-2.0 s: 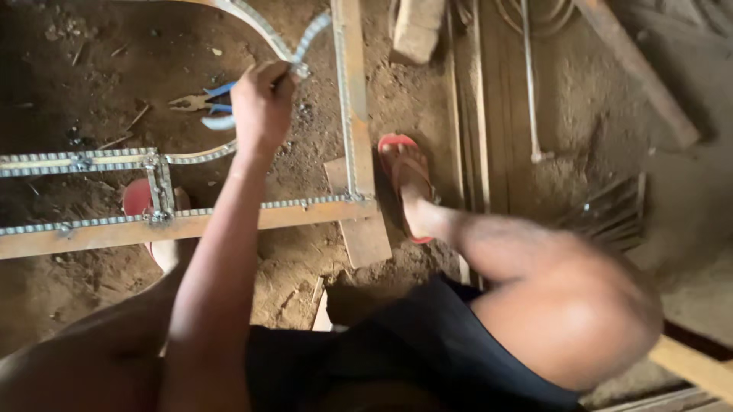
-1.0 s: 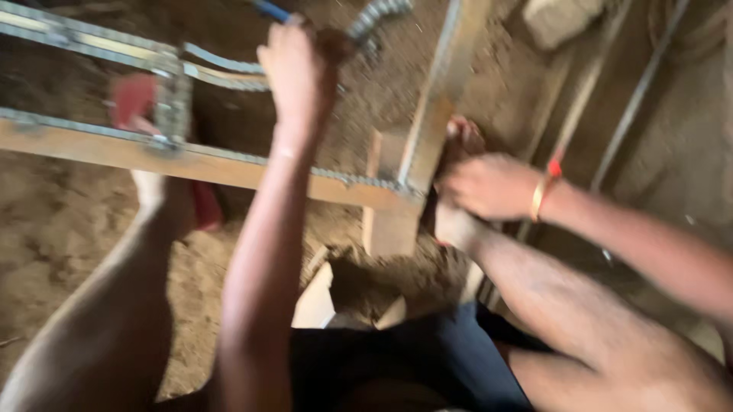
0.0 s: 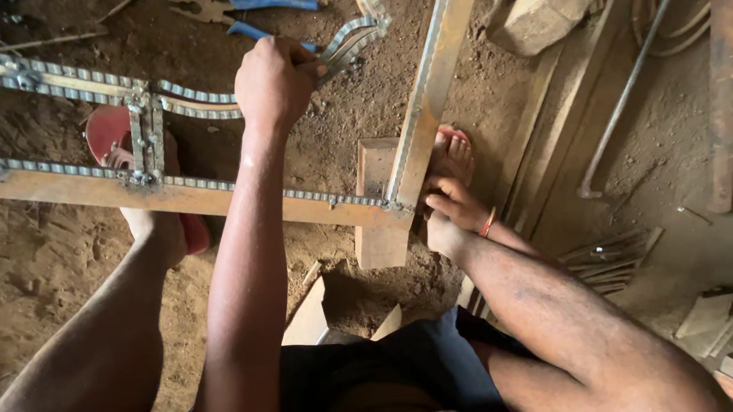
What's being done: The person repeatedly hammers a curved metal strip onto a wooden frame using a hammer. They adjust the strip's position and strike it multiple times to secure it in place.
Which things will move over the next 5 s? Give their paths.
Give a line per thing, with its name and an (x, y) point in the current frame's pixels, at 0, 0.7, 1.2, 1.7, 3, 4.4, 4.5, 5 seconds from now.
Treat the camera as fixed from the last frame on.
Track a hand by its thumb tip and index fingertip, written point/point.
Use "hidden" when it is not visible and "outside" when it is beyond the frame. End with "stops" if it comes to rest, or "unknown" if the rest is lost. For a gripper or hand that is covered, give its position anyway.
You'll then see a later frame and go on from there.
curved ribbed metal strip: (284, 85) (277, 81) (275, 83) (279, 84) (294, 79) (439, 104) (445, 113) (421, 115)
left hand: (323, 64)/(312, 59) (316, 63)/(300, 62) (315, 59)/(306, 63) (320, 63)/(307, 63) (327, 57)/(315, 57) (449, 128)/(452, 127) (455, 135)/(459, 125) (424, 150)/(431, 140)
right hand: (427, 201)/(419, 198) (444, 218)/(445, 209) (444, 215)/(450, 209) (449, 215)/(453, 208) (451, 201)/(451, 191) outside outside outside

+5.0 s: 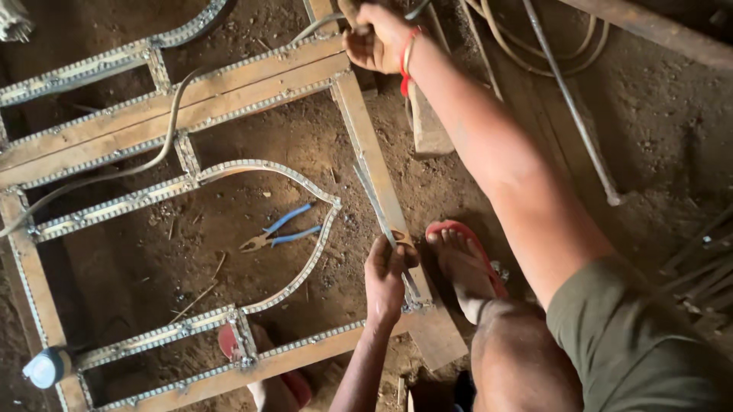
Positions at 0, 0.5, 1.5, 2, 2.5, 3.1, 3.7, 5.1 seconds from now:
curved ribbed metal strip: (385, 227) (392, 231) (419, 145) (420, 147) (423, 149) (423, 159) (413, 165) (277, 268)
wooden-handled hammer: (353, 16) (375, 9) (526, 164) (552, 156) (517, 119) (456, 131) (479, 170) (458, 226)
left hand: (401, 246)/(404, 237) (408, 251)/(414, 241) (421, 160)/(428, 168) (422, 150)/(430, 163) (426, 155)/(432, 170) (425, 163)/(430, 176) (413, 173)/(423, 176) (289, 258)/(285, 249)
right hand: (358, 18)/(367, 25) (375, 7)/(386, 18) (506, 197)/(508, 195) (518, 184)/(512, 182) (503, 155)/(500, 160) (463, 166)/(479, 175) (481, 209)/(481, 216) (475, 257)/(471, 240)

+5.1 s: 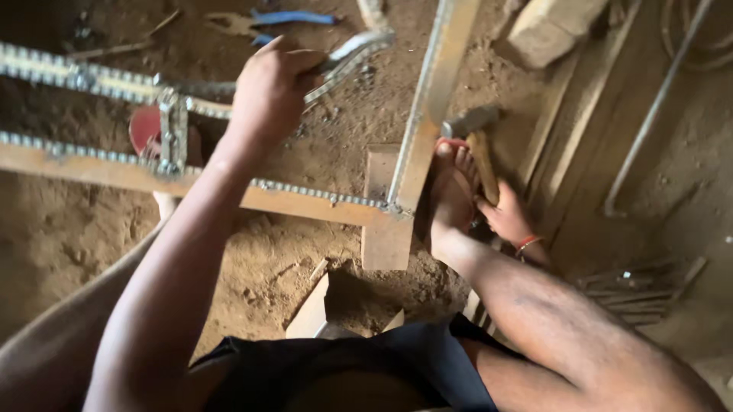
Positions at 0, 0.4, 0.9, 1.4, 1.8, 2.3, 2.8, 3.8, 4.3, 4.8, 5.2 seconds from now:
curved ribbed metal strip: (300, 76) (287, 88) (286, 85) (292, 84) (293, 85) (293, 84) (296, 93) (288, 87) (294, 86) (297, 83) (493, 62)
wooden-handled hammer: (482, 160) (483, 161) (484, 162) (486, 161) (484, 160) (484, 161) (491, 166) (485, 161) (490, 163) (494, 163) (496, 173)
left hand: (323, 74)/(324, 57) (318, 82)/(317, 68) (321, 78)/(316, 68) (319, 74)/(318, 65) (318, 74)/(318, 64) (321, 74)/(319, 62) (323, 78)/(323, 64) (304, 83)/(310, 70) (306, 86)/(311, 74) (311, 76)/(309, 69) (480, 91)/(482, 76)
right hand: (476, 199)/(482, 181) (477, 199)/(483, 189) (476, 199)/(484, 189) (478, 199)/(485, 188) (478, 199)/(486, 189) (479, 199)/(486, 189) (483, 201)/(491, 190) (480, 200)/(491, 187) (483, 201)/(492, 188) (486, 201)/(492, 185) (490, 208)/(492, 194)

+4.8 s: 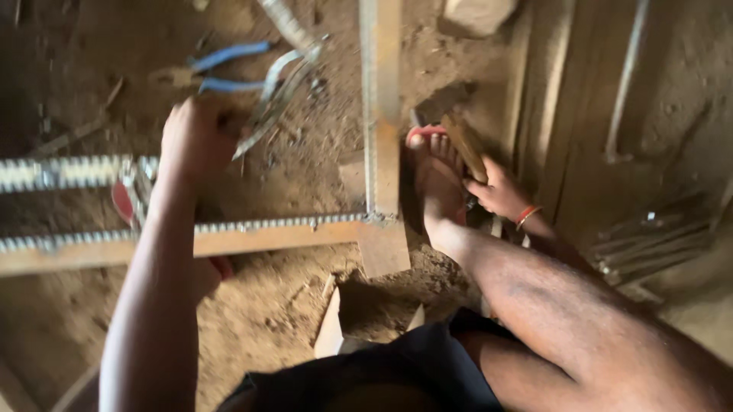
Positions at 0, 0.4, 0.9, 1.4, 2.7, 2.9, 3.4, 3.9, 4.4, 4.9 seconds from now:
curved ribbed metal strip: (235, 132) (408, 61) (466, 46) (459, 51) (445, 55) (451, 51) (450, 46) (445, 60) (230, 76) (232, 133)
wooden-handled hammer: (463, 143) (467, 152) (480, 137) outside (579, 49) outside (629, 35) (491, 122) (471, 137) (460, 142)
left hand: (245, 120)/(242, 115) (404, 92)/(402, 77) (471, 52)/(471, 46) (469, 51)/(475, 61) (458, 47)/(466, 59) (465, 44)/(470, 58) (463, 45)/(466, 61) (455, 53)/(464, 64) (227, 83)/(231, 83) (247, 129)/(237, 118)
right hand: (465, 183)/(468, 164) (470, 189)/(470, 174) (474, 177)/(475, 178) (687, 140)/(693, 139) (545, 107)/(549, 109) (638, 86)/(639, 101) (552, 102)/(554, 106) (475, 163)/(480, 169) (459, 173)/(473, 179) (455, 178)/(459, 171)

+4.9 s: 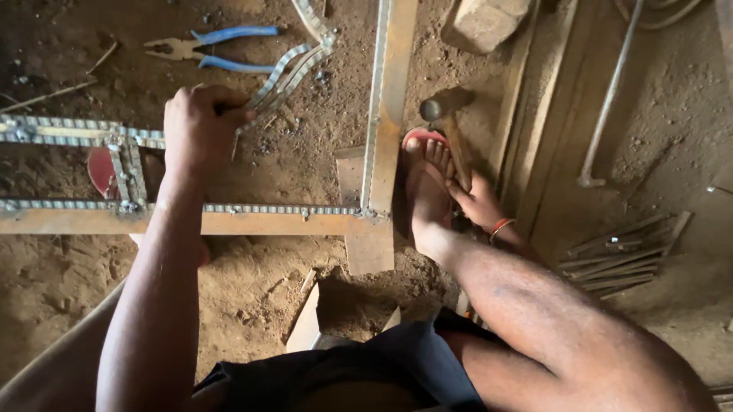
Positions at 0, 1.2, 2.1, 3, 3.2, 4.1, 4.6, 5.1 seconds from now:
curved ribbed metal strip: (235, 114) (235, 114) (236, 118) outside outside outside outside outside
wooden-handled hammer: (456, 151) (446, 151) (450, 150) (534, 136) (599, 107) outside (632, 70) (547, 72)
left hand: (250, 112)/(242, 100) (258, 104)/(248, 94) (251, 107)/(248, 101) outside outside outside (443, 1)/outside (442, 9)/outside
right hand: (448, 185)/(452, 180) (447, 186)/(459, 170) (454, 184)/(466, 166) (512, 167)/(505, 180) (522, 150)/(509, 150) (437, 144)/(441, 140) (572, 129)/(566, 145) (506, 130)/(510, 140)

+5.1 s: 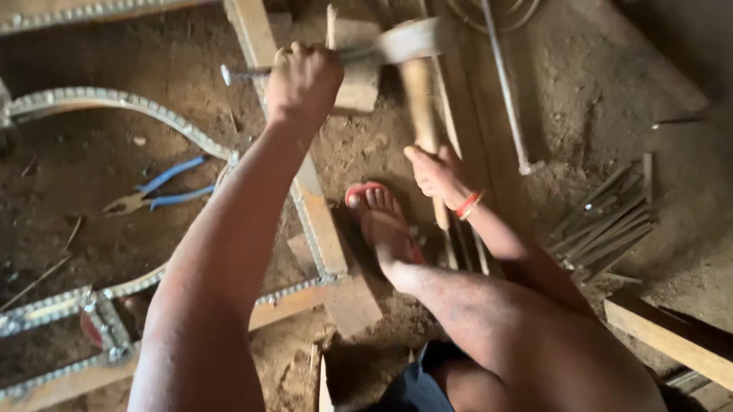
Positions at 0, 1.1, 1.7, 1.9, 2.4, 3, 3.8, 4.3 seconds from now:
curved ribbed metal strip: (309, 64) (187, 237) (191, 237) (190, 238) (190, 241) (194, 240) (191, 242) (183, 237)
wooden-handled hammer: (421, 105) (410, 179) (411, 177) (410, 178) (408, 177) (408, 177) (406, 177) (401, 173)
left hand: (317, 94)/(320, 73) (210, 223)/(199, 219) (208, 227)/(202, 220) (203, 227)/(201, 219) (204, 226)/(201, 216) (206, 225)/(200, 215) (203, 228)/(197, 219) (199, 220)/(190, 213)
right hand: (414, 161)/(421, 167) (413, 211)/(417, 209) (416, 210)/(419, 210) (414, 210)/(416, 209) (412, 210)/(415, 208) stops

